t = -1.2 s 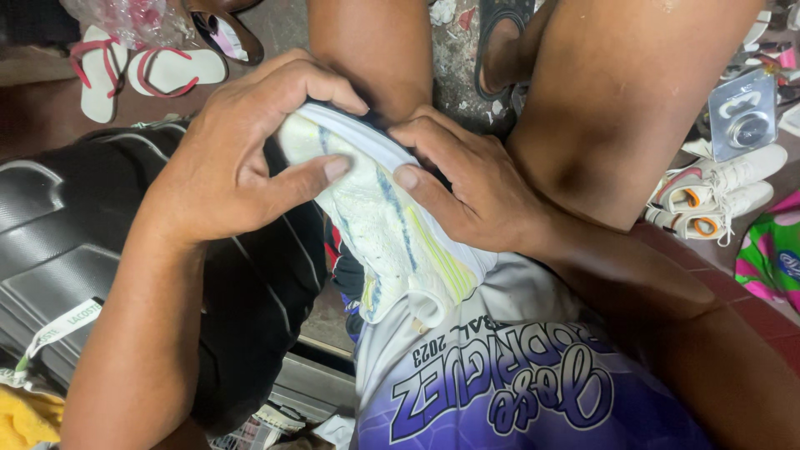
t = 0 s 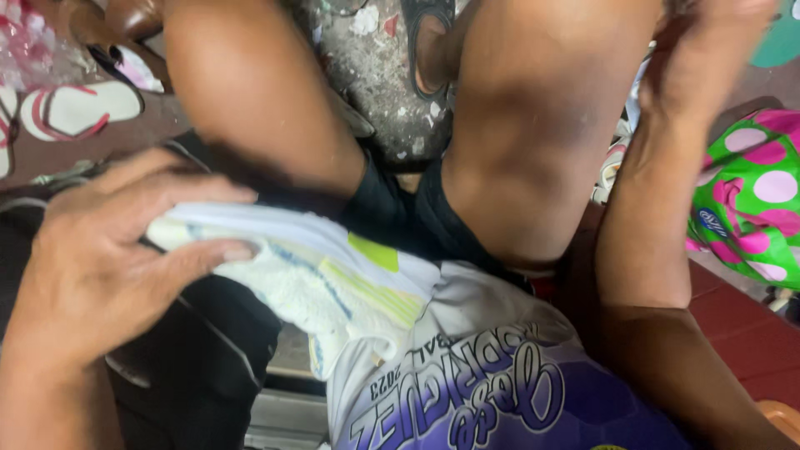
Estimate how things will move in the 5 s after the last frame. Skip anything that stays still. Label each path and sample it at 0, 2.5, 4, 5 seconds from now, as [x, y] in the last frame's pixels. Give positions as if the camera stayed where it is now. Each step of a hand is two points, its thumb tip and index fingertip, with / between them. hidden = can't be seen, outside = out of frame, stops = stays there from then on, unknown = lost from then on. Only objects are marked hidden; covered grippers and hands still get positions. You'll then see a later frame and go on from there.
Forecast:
white sneaker with lime-green and blue accents: [306, 278] [326, 268] [307, 265] [305, 270]
small translucent glue bottle: hidden [657, 61] [418, 219] [387, 248]
left hand: [248, 249]/[238, 191] [274, 256]/[276, 179] [258, 202]/[247, 120] [271, 204]/[251, 123]
right hand: outside [673, 32]/[669, 8] [401, 235]/[421, 190] [368, 255]/[375, 216]

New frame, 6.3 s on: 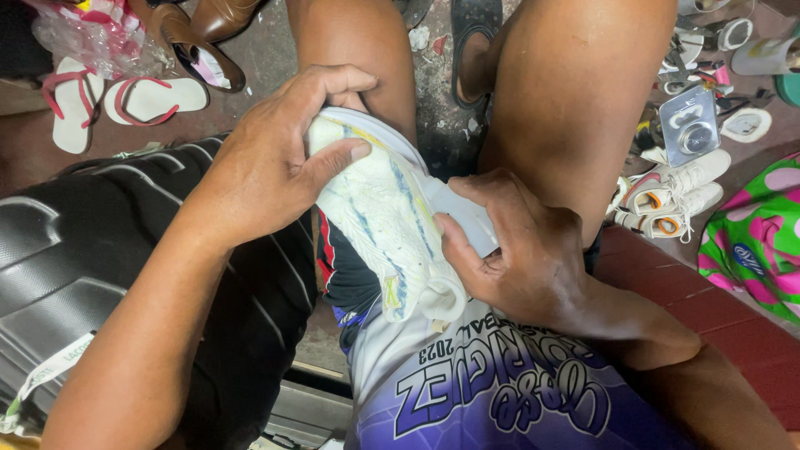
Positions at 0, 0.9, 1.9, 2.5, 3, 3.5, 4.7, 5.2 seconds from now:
white sneaker with lime-green and blue accents: [385, 215] [368, 253] [392, 193] [376, 225] [380, 224] [382, 224] [395, 217] [409, 227]
small translucent glue bottle: [462, 215] [609, 34] hidden hidden hidden hidden hidden hidden
left hand: [361, 151]/[364, 78] [308, 203]/[307, 135] [346, 150]/[349, 76] [339, 165]/[345, 83] [348, 167]/[351, 102] [366, 162]/[358, 121] [373, 154]/[360, 128] [374, 169]/[360, 141]
right hand: [445, 222]/[461, 182] [611, 15]/[629, 8] outside [372, 160]/[367, 135] [380, 151]/[383, 127] [387, 145]/[388, 128] [415, 149]/[389, 140] [382, 163]/[392, 153]

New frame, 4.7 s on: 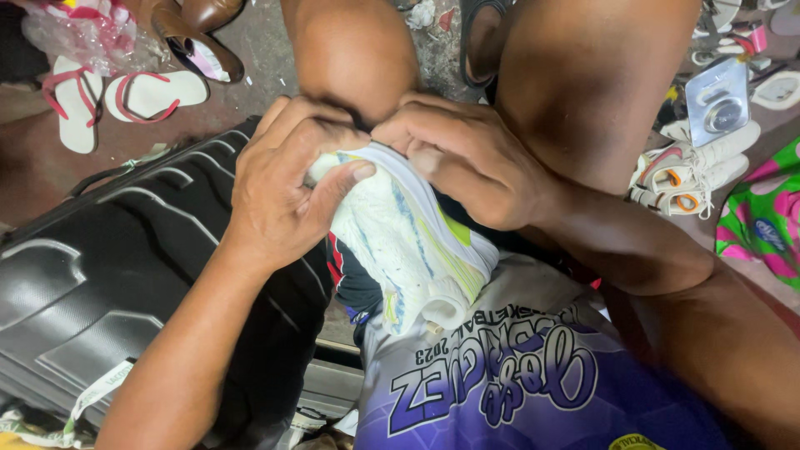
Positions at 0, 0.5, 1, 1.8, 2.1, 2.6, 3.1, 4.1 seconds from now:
white sneaker with lime-green and blue accents: [402, 235] [420, 241] [403, 237] [403, 254] [407, 257] [412, 275] [399, 276] [399, 274]
left hand: [374, 166]/[357, 139] [377, 181]/[358, 153] [358, 203]/[343, 141] [335, 212]/[318, 159] [337, 214]/[320, 160] [354, 230]/[342, 166] [344, 219]/[317, 138] [378, 224]/[341, 173]
right hand: [419, 160]/[390, 150] [385, 174]/[395, 160] [390, 171]/[387, 163] [415, 181]/[397, 175] [416, 188]/[397, 179] [408, 208]/[392, 186] [386, 209]/[376, 180] [390, 178]/[381, 157]

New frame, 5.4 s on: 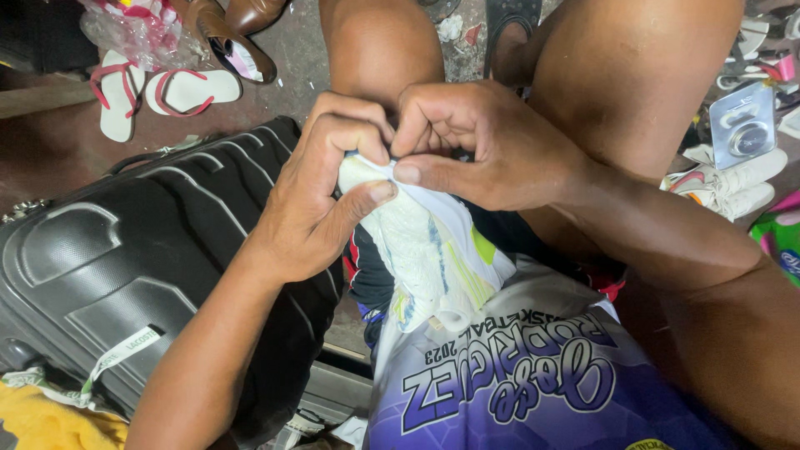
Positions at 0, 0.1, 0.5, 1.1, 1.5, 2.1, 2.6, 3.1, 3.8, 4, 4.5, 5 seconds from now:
white sneaker with lime-green and blue accents: [425, 240] [426, 240] [427, 245] [425, 245] [435, 247] [442, 256] [444, 256] [446, 250] [452, 245] [452, 248] [437, 246] [421, 256]
left hand: [395, 191]/[375, 158] [396, 192]/[376, 153] [395, 207]/[379, 173] [397, 197]/[379, 169] [399, 205]/[390, 167] [411, 215]/[400, 173] [408, 215]/[404, 172] [413, 194]/[407, 166] [403, 202]/[407, 173] [406, 202]/[410, 176] [383, 179]/[381, 161] [356, 185]/[355, 166]
right hand: [403, 179]/[408, 166] [404, 182]/[409, 167] [412, 197]/[419, 178] [419, 197]/[423, 171] [423, 192]/[422, 172] [434, 185]/[433, 179] [428, 196]/[437, 182] [436, 172]/[439, 170] [451, 180]/[447, 174] [449, 184]/[446, 177] [442, 175]/[428, 163] [415, 200]/[378, 153]

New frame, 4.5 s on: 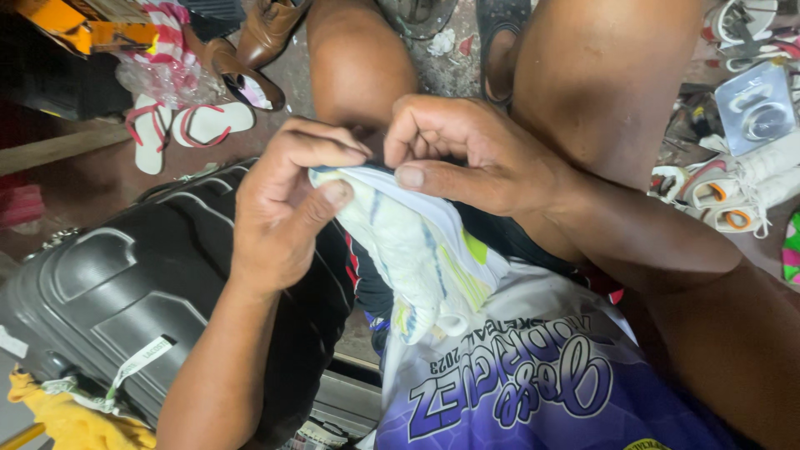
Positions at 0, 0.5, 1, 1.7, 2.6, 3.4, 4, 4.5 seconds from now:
white sneaker with lime-green and blue accents: [410, 247] [400, 259] [383, 142] [398, 18] [361, 8] [342, 38] [344, 40] [338, 32]
left hand: [349, 188]/[348, 170] [322, 196]/[325, 178] [139, 195]/[164, 163] [407, 184]/[372, 197] [393, 129]/[406, 119] [402, 137]/[350, 59] [418, 157]/[400, 91] [419, 157]/[389, 88]
right hand: [404, 179]/[395, 168] [384, 205]/[356, 163] outside outside outside outside outside outside

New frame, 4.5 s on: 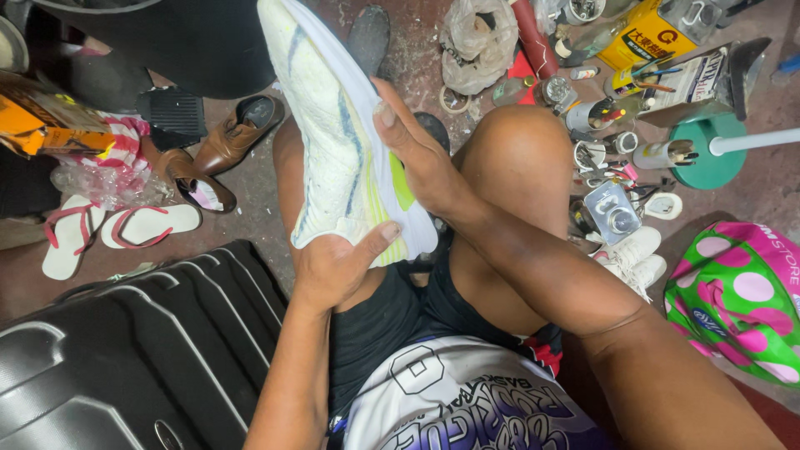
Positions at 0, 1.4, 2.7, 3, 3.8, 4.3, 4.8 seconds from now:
white sneaker with lime-green and blue accents: [344, 138] [308, 135] [314, 128] [340, 134] [351, 283] [359, 235] [369, 155]
left hand: [393, 228]/[372, 179] [193, 121]/[230, 136] [205, 125]/[213, 135] [298, 266]/[284, 201] [311, 298]/[286, 234] [221, 156]/[210, 108] [314, 243]/[316, 225]
right hand: [388, 109]/[360, 79] [387, 127]/[347, 99] [389, 147]/[357, 96] [435, 106]/[365, 78] [398, 248]/[310, 186] [385, 139]/[319, 159] [443, 66]/[375, 53]

